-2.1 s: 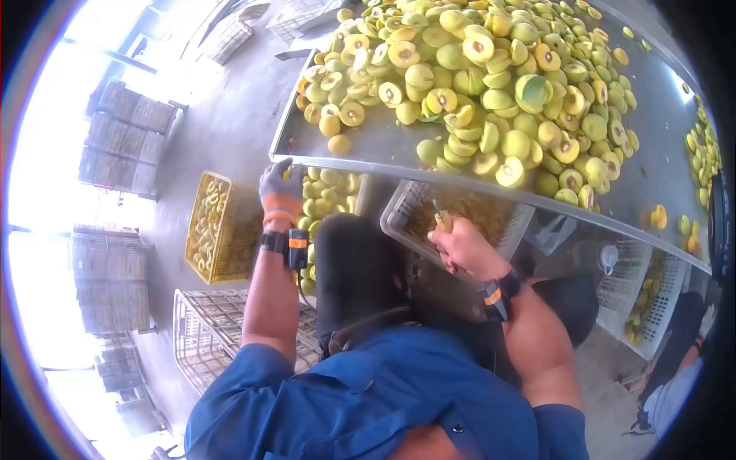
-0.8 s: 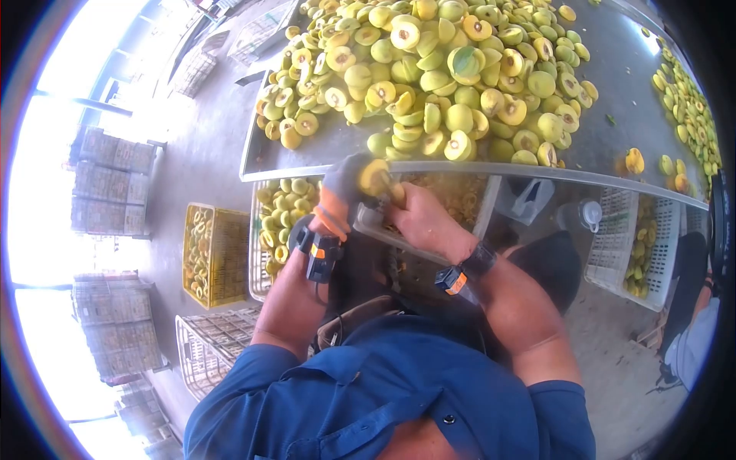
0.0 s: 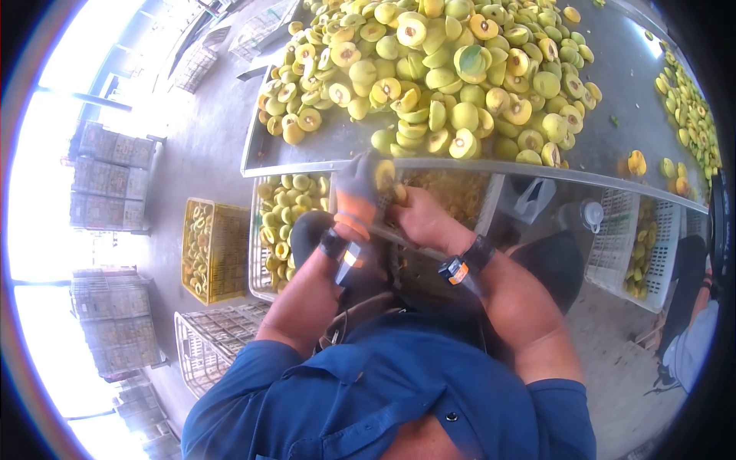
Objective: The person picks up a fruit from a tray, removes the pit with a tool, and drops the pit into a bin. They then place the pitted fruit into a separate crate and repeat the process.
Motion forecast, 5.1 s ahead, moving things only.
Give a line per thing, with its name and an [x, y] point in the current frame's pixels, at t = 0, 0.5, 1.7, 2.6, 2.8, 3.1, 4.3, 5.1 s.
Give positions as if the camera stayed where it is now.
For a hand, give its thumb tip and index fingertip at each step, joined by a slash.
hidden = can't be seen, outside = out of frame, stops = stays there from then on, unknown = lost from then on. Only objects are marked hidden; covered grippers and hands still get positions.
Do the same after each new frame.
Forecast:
pitting tool with wooden handle: [399, 192] [391, 211] [414, 170] [423, 190] [420, 185] [417, 190] [405, 197] [408, 206]
yellow-green peach half: hidden hidden [381, 107] [388, 162] [398, 167] [397, 168] [395, 180] hidden
left hand: [373, 165]/[374, 150] [391, 177]/[392, 153] [385, 115]/[373, 100] [390, 169]/[384, 158] [398, 172]/[394, 160] [397, 175]/[391, 162] [386, 176]/[390, 157] [286, 170]/[280, 166]
right hand: [388, 203]/[386, 207] [384, 234]/[393, 236] [406, 180]/[406, 175] [411, 200]/[418, 191] [413, 199]/[419, 189] [405, 207]/[407, 205] [397, 212]/[392, 213] [399, 221]/[405, 231]

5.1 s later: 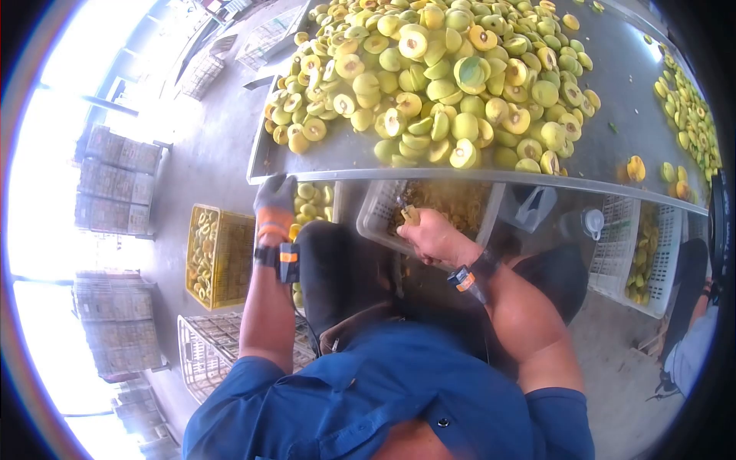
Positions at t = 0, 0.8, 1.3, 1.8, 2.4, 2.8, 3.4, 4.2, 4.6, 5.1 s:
pitting tool with wooden handle: [409, 214] [429, 157] [433, 194] [424, 195] [411, 210] [413, 218] [409, 220] [414, 201] [419, 171] [421, 188]
yellow-green peach half: [390, 122] [402, 140] [406, 178] [405, 178] [401, 190] [408, 196] [395, 189] hidden hidden hidden
yellow-green peach half: hidden hidden [384, 130] [384, 130] [384, 130] [384, 130] [384, 130] [387, 127] [387, 130] [408, 169]
left hand: [292, 178]/[285, 174] [401, 150]/[397, 134] [413, 185]/[406, 170] [404, 185]/[396, 169] [395, 190]/[392, 167] [401, 185]/[402, 172] [391, 183]/[392, 164] [386, 134]/[373, 117] [387, 131]/[377, 121] [410, 169]/[397, 161]
right hand: [400, 229]/[407, 239] [418, 164]/[423, 157] [423, 202]/[428, 193] [425, 213]/[426, 200] [400, 226]/[401, 233] [398, 233]/[403, 245] [399, 241]/[413, 246] [403, 210]/[407, 211] [409, 178]/[416, 175] [411, 201]/[409, 207]

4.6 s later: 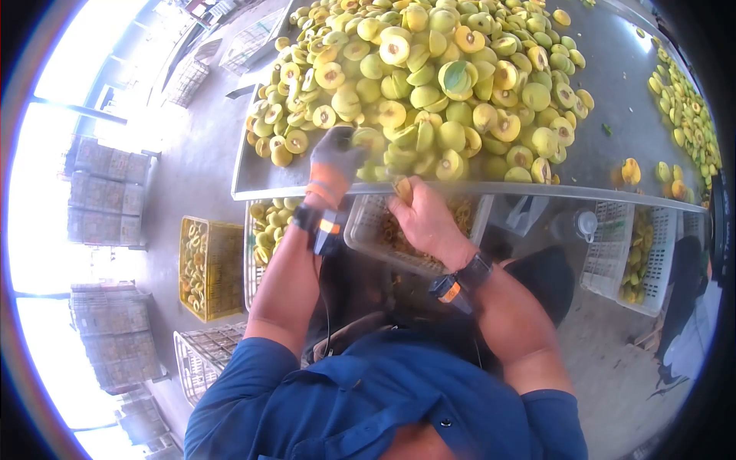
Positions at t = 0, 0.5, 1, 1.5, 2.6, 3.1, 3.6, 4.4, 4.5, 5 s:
pitting tool with wooden handle: [403, 189] [405, 207] [396, 221] [401, 228] [411, 214] [413, 204] [416, 200] [409, 207] [411, 213] [398, 238]
yellow-green peach half: [368, 144] [390, 186] [382, 200] [391, 201] hidden hidden hidden hidden hidden hidden
yellow-green peach half: hidden [403, 158] [403, 158] [403, 158] hidden [403, 150] [397, 170] [401, 183] [402, 185] [398, 210]
left hand: [368, 145]/[358, 134] [393, 187]/[379, 177] [365, 175]/[375, 177] [381, 184]/[384, 181] [409, 157]/[394, 143] [402, 149]/[399, 140] [394, 174]/[390, 162] [398, 182]/[388, 161] [398, 187]/[391, 164] [398, 206]/[394, 190]
right hand: [391, 197]/[400, 192] [394, 222]/[393, 226] [387, 234]/[381, 232] [388, 238]/[391, 250] [396, 224]/[406, 236] [399, 218]/[404, 225] [406, 210]/[401, 206] [401, 218]/[400, 219] [400, 234]/[404, 241] [393, 260]/[403, 262]

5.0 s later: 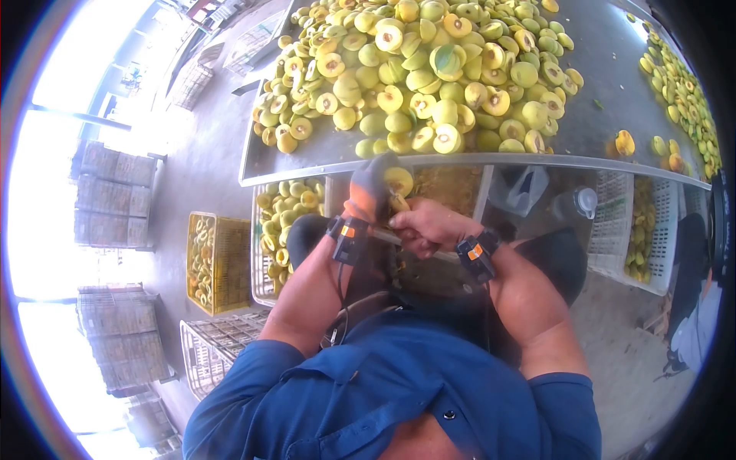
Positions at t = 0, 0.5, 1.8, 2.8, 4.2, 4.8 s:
pitting tool with wooden handle: [398, 202] [395, 208] [386, 199] [393, 181] [407, 157] [399, 172]
green peach half: [366, 148] [366, 148] [366, 148] [356, 141] [382, 172] [399, 167]
left hand: [397, 177]/[394, 163] [391, 165]/[391, 163] [319, 184]/[317, 183] [353, 136]/[351, 126] [386, 177]/[375, 157] [390, 177]/[380, 166]
right hand: [394, 223]/[403, 226] [389, 227]/[398, 228] [380, 212]/[388, 218] [385, 196]/[388, 200] [394, 174]/[393, 172] [385, 180]/[387, 181]

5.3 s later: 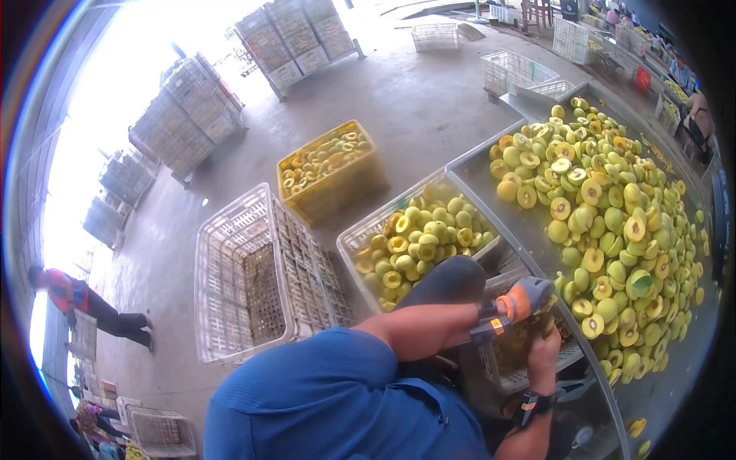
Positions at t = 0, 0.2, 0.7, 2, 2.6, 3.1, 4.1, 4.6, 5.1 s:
pitting tool with wooden handle: [547, 323] [547, 324] [542, 327] [539, 333] [529, 331] [526, 324] [540, 309] [562, 318] [553, 323]
green peach half: [550, 302] [551, 304] [543, 304] [544, 314] [486, 241] hidden hidden hidden hidden
yellow peach half: [527, 197] [527, 197] [527, 197] [527, 197] [527, 197] [527, 197] [532, 214] [564, 293] [552, 300]
left hand: [546, 300]/[545, 293] [544, 303]/[548, 293] [540, 299]/[550, 289] [558, 297]/[556, 300] [497, 219]/[499, 223] [385, 231]/[379, 230] [534, 219]/[532, 203] [564, 300]/[566, 282] [553, 289]/[564, 275]
right hand: [536, 323]/[531, 321] [535, 323]/[531, 319] [529, 335]/[526, 337] [526, 332]/[523, 341] [515, 337]/[515, 345] [514, 328]/[514, 338] [533, 315]/[534, 313] [555, 323]/[553, 318] [544, 321]/[537, 326]

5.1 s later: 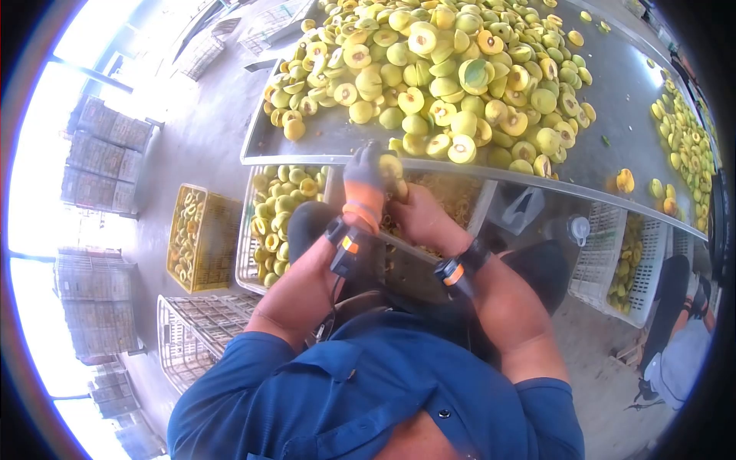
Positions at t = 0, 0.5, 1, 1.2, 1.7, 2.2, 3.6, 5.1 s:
pitting tool with wooden handle: [400, 189] [400, 196] [393, 206] [402, 211] [395, 214] [451, 169] [437, 181] [408, 207]
yellow peach half: [390, 169] [397, 174] [399, 183] [360, 170] hidden hidden hidden hidden
yellow-green peach half: hidden hidden hidden hidden hidden [414, 125] [415, 158] [409, 185]
left hand: [379, 162]/[376, 142] [385, 170]/[388, 154] [397, 173]/[399, 159] [356, 152]/[362, 149] [235, 243]/[233, 244] [423, 136]/[421, 120] [421, 170]/[417, 140] [401, 179]/[404, 158]
right hand: [387, 196]/[387, 205] [385, 211]/[386, 219] [381, 227]/[392, 232] [391, 231]/[403, 235] [387, 229]/[397, 236] [432, 181]/[436, 184] [431, 193]/[436, 185] [399, 224]/[405, 227]

